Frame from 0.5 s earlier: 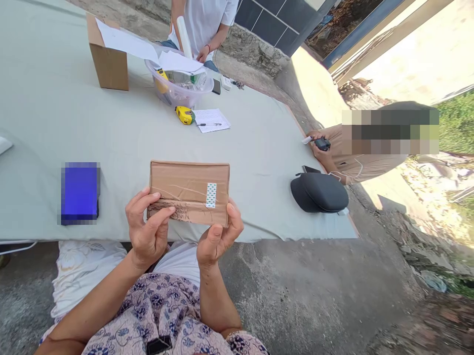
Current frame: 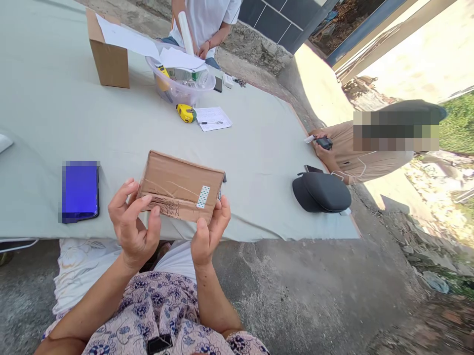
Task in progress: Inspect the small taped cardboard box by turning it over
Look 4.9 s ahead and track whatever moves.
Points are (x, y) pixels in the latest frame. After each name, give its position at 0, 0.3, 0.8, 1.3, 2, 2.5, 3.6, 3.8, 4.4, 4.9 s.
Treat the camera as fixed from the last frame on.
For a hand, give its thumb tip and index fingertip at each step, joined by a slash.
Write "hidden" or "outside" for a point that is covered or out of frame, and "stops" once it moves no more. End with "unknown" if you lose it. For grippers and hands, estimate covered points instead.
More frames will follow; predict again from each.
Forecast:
small taped cardboard box with scribbles: (181, 187) (171, 193) (180, 186) (181, 186) (175, 182) (193, 192) (187, 178) (187, 173) (182, 169) (184, 167)
left hand: (157, 208)/(152, 197) (138, 199)/(137, 184) (166, 205)/(143, 177) (180, 223)/(146, 180) (185, 219)/(149, 181) (176, 222)/(168, 188) (148, 209)/(151, 202) (148, 208)/(151, 203) (152, 205)/(152, 196) (163, 205)/(161, 196)
right hand: (202, 222)/(222, 199) (191, 227)/(225, 196) (194, 215)/(201, 209) (206, 222)/(201, 212) (191, 225)/(190, 211) (208, 215)/(234, 191) (195, 210)/(192, 209) (198, 211)/(195, 209) (204, 207)/(202, 203) (187, 214)/(185, 201)

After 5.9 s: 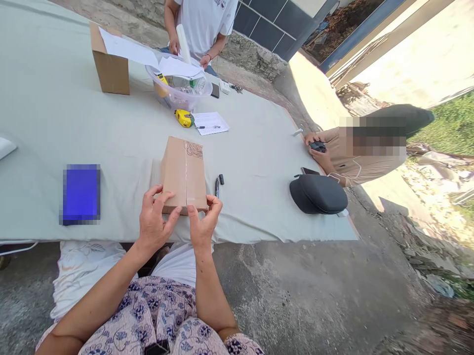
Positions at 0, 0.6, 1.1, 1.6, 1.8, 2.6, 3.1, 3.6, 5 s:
small taped cardboard box with scribbles: (183, 175) (182, 174) (171, 176) (183, 183) (182, 183) (182, 184) (174, 179) (179, 171) (175, 171)
left hand: (178, 206)/(171, 193) (174, 207)/(169, 195) (166, 203)/(155, 181) (156, 201)/(161, 185) (164, 203)/(160, 186) (166, 202)/(157, 185) (146, 199)/(138, 183) (140, 198)/(140, 185) (152, 210)/(155, 197)
right hand: (190, 204)/(204, 198) (199, 207)/(201, 200) (171, 221)/(173, 209) (216, 197)/(226, 185) (197, 201)/(211, 187) (211, 204)/(215, 194) (204, 205)/(218, 192) (193, 203)/(213, 187) (203, 208)/(210, 198)

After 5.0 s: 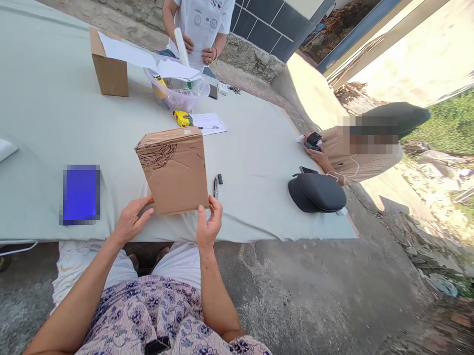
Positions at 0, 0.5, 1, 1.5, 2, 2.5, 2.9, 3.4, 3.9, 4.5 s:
small taped cardboard box with scribbles: (174, 171) (171, 174) (169, 172) (175, 169) (180, 172) (177, 176) (174, 173) (167, 180) (170, 174) (167, 170)
left hand: (151, 210)/(154, 197) (152, 212)/(156, 212) (186, 215)/(187, 188) (172, 205)/(173, 193) (157, 199)/(163, 185) (146, 191)/(153, 177) (149, 199)/(154, 184) (181, 219)/(184, 210) (187, 200)/(193, 196) (186, 191)/(193, 187)
right hand: (202, 207)/(208, 197) (197, 198)/(197, 188) (186, 205)/(187, 196) (192, 197)/(193, 189) (196, 204)/(191, 198) (182, 210)/(179, 203) (190, 207)/(185, 199) (201, 200)/(204, 190) (197, 210)/(200, 189) (193, 199)/(190, 189)

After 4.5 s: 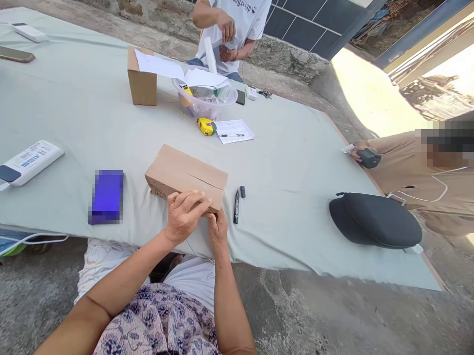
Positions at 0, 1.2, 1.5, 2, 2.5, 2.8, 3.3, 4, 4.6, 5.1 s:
small taped cardboard box with scribbles: (186, 179) (184, 189) (201, 190) (196, 206) (196, 197) (198, 176) (200, 183) (193, 190) (182, 184) (191, 184)
left hand: (204, 204)/(211, 201) (198, 239)/(191, 225) (185, 223)/(175, 204) (160, 217)/(160, 198) (162, 214)/(161, 195) (173, 221)/(176, 207) (176, 216)/(177, 208) (174, 210)/(167, 198) unknown
right hand: (210, 212)/(208, 200) (207, 218)/(218, 203) (214, 226)/(222, 214) (218, 242)/(224, 233) (215, 237)/(227, 223) (207, 229)/(242, 216) (210, 225)/(228, 213) (211, 224)/(218, 216) (204, 224)/(209, 213) (212, 225)/(217, 212)

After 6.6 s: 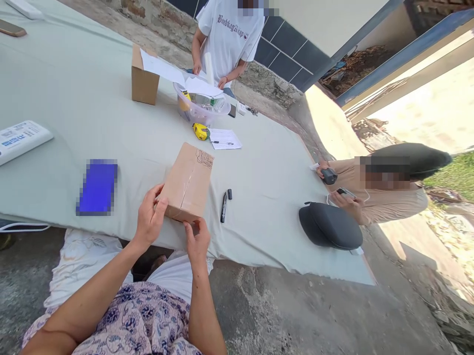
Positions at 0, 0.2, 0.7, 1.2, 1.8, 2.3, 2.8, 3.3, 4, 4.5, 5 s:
left hand: (165, 196)/(165, 185) (159, 194)/(164, 187) (155, 194)/(160, 188) (165, 202)/(166, 196) (154, 195)/(156, 197) (157, 198)/(158, 188) (168, 205)/(170, 198) (170, 204)/(163, 186) (169, 206)/(165, 192) (159, 203)/(159, 193) (148, 197)/(154, 195)
right hand: (187, 221)/(190, 216) (198, 221)/(201, 214) (201, 220)/(199, 214) (210, 226)/(209, 218) (203, 221)/(207, 213) (194, 218)/(203, 204) (200, 225)/(201, 214) (199, 222)/(196, 216) (195, 224)/(197, 218) (205, 227)/(207, 219) (200, 231)/(206, 219)

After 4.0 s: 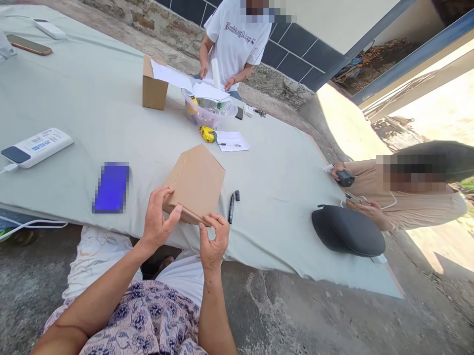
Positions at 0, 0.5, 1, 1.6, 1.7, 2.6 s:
small taped cardboard box with scribbles: (194, 184) (198, 185) (196, 186) (205, 196) (205, 193) (209, 186)
left hand: (178, 205)/(174, 192) (168, 202)/(169, 193) (158, 197)/(164, 195) (165, 199)/(175, 201) (168, 201)/(176, 201) (175, 209)/(182, 199)
right hand: (203, 224)/(204, 218) (212, 227)/(215, 219) (207, 231)/(214, 219) (213, 233)/(215, 223) (217, 231)/(217, 222) (224, 224)/(221, 217)

